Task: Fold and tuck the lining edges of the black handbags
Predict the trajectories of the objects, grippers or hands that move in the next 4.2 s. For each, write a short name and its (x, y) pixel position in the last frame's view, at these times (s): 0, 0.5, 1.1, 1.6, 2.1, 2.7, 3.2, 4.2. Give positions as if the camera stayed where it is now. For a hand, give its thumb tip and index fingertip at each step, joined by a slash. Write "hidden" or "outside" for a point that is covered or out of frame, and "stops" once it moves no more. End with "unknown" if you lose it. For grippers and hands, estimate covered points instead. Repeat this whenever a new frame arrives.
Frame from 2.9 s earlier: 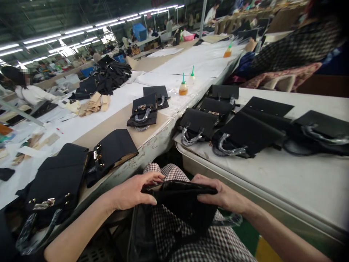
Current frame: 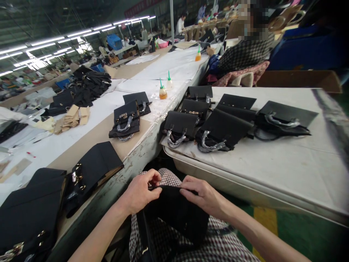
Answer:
black handbag with plastic-wrapped handles: (172, 217) (169, 223) (169, 220) (169, 222) (164, 236) (163, 229) (165, 233) (170, 230)
left hand: (160, 188)/(161, 183) (169, 197)/(171, 196) (168, 198)/(164, 202) (169, 202)/(166, 204) (166, 206)/(166, 206) (143, 210)/(146, 204) (144, 205)/(134, 219) (137, 203)/(136, 215)
right hand: (182, 191)/(181, 199) (178, 195)/(176, 201) (190, 207)/(185, 207) (190, 203)/(190, 211) (165, 210)/(178, 209) (147, 206)/(142, 205) (148, 205)/(157, 210) (168, 193)/(170, 201)

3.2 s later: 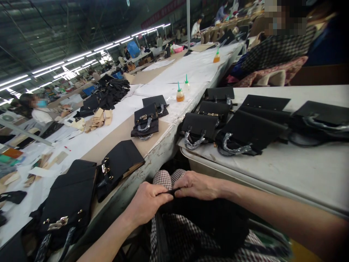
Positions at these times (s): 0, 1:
left hand: (171, 195)/(162, 206) (163, 194)/(162, 204)
right hand: (176, 195)/(184, 201) (193, 188)/(195, 196)

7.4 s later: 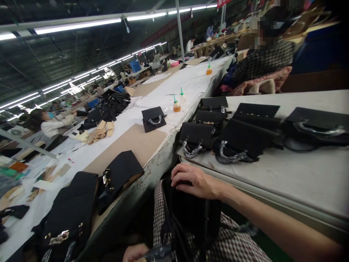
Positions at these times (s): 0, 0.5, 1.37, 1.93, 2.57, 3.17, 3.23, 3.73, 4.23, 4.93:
black handbag with gold clasp: (188, 222) (172, 232) (176, 231) (179, 231) (180, 234) (185, 228) (185, 227) (182, 220) (189, 230) (188, 227)
right hand: (178, 190)/(173, 189) (162, 200)/(167, 198) (171, 196)/(177, 196) (173, 195)/(180, 194) (173, 195)/(180, 193) (176, 193)/(180, 191) (176, 193)/(180, 190) (183, 185)/(182, 179) (220, 211)/(204, 186) (197, 196)/(193, 201)

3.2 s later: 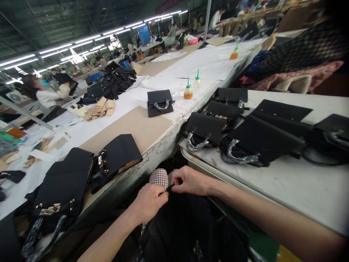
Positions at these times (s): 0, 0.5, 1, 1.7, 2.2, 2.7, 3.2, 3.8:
black handbag with gold clasp: (183, 229) (181, 223) (188, 236) (187, 232) (187, 237) (190, 245) (189, 242) (191, 247)
left hand: (167, 194)/(157, 201) (168, 192)/(163, 200) (167, 198)/(166, 201) (167, 205)/(170, 203) (174, 209)/(171, 203) (174, 214)/(166, 215) (172, 204)/(165, 207) (175, 206)/(166, 198)
right hand: (176, 189)/(182, 188) (189, 185)/(188, 178) (230, 224)/(212, 189) (204, 200)/(195, 202) (203, 216)/(200, 217) (206, 212)/(199, 218) (200, 204)/(205, 219) (203, 209)/(207, 222)

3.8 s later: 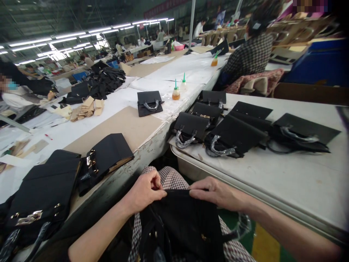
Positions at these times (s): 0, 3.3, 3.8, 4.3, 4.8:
black handbag with gold clasp: (181, 226) (190, 170) (175, 203) (158, 242) (143, 238)
right hand: (190, 192)/(194, 204) (182, 151)/(173, 151) unknown

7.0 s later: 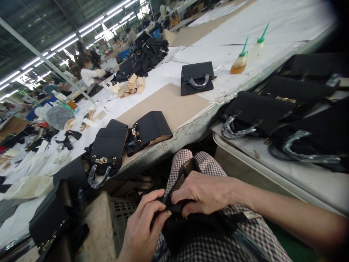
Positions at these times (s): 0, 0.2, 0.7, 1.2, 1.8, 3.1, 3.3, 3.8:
black handbag with gold clasp: (191, 218) (192, 219) (193, 209) (188, 203) (185, 205) (187, 209) (188, 211) (184, 209)
left hand: (162, 211)/(165, 212) (164, 212)/(166, 215) (161, 208)/(163, 213) (166, 202)/(169, 197) (161, 198)/(165, 199) (181, 179)/(174, 183) (186, 180)/(180, 183) (194, 183)/(192, 181)
right hand: (186, 218)/(180, 210) (185, 222)/(188, 209) (202, 206)/(205, 197) (188, 177)/(192, 178) (180, 173)/(185, 176) (189, 176)/(189, 169) (192, 178)/(190, 169) (215, 206)/(216, 175)

